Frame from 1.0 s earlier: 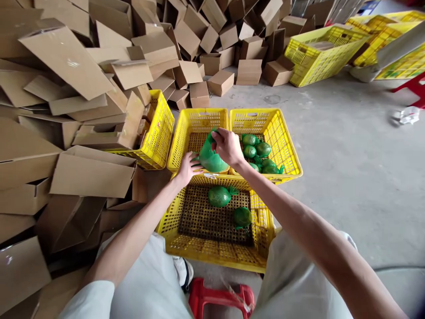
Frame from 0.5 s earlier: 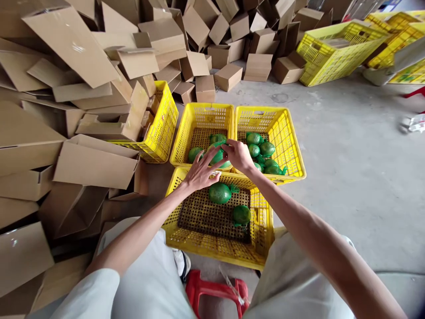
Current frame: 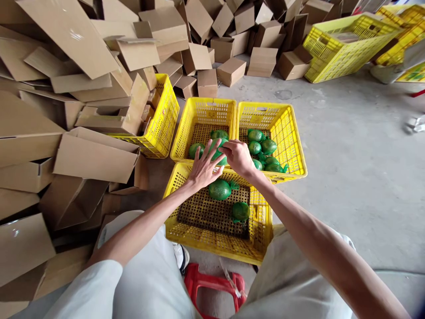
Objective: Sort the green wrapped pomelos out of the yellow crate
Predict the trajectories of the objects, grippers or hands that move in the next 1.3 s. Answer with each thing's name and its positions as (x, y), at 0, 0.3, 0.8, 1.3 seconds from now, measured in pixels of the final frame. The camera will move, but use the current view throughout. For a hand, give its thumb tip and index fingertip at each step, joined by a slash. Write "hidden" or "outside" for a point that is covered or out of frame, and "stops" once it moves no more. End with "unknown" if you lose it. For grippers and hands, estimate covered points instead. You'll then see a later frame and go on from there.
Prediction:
left hand: (220, 166)/(227, 153) (218, 168)/(225, 156) (214, 176)/(215, 163) (211, 183)/(213, 170)
right hand: (221, 147)/(226, 156) (221, 149)/(228, 159) (227, 153)/(228, 161) (223, 175)/(227, 173)

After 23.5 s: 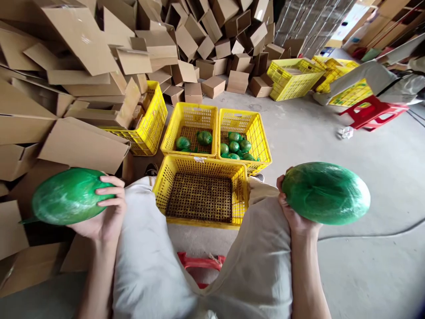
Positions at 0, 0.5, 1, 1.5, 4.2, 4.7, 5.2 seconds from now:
green wrapped pomelo: (70, 196) (83, 191) (90, 187) (90, 186) hidden hidden hidden
green wrapped pomelo: (326, 192) (322, 189) (335, 189) (347, 193) (328, 189) (323, 171) (334, 190)
left hand: (40, 200)/(97, 175) (66, 193)/(107, 174) (44, 191)/(114, 176) (43, 192)/(116, 174) unknown
right hand: (324, 185)/(300, 172) (321, 182)/(298, 168) (322, 179)/(304, 166) (330, 182)/(313, 166) (329, 184)/(304, 168) (342, 184)/(297, 163) (334, 193)/(309, 171)

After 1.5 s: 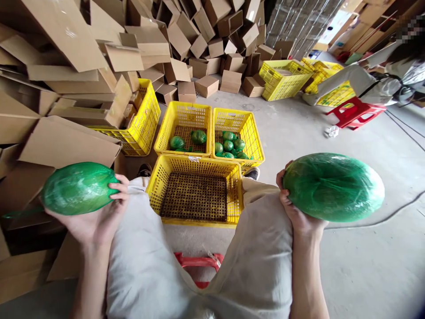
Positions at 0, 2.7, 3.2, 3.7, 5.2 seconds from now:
green wrapped pomelo: (80, 188) hidden hidden hidden (112, 185)
green wrapped pomelo: (333, 187) (317, 184) (312, 167) (322, 185) (324, 197)
right hand: (319, 178)/(303, 163) (317, 179)/(295, 164) (329, 179)/(288, 160) (322, 188)/(300, 167) (306, 185)/(302, 170)

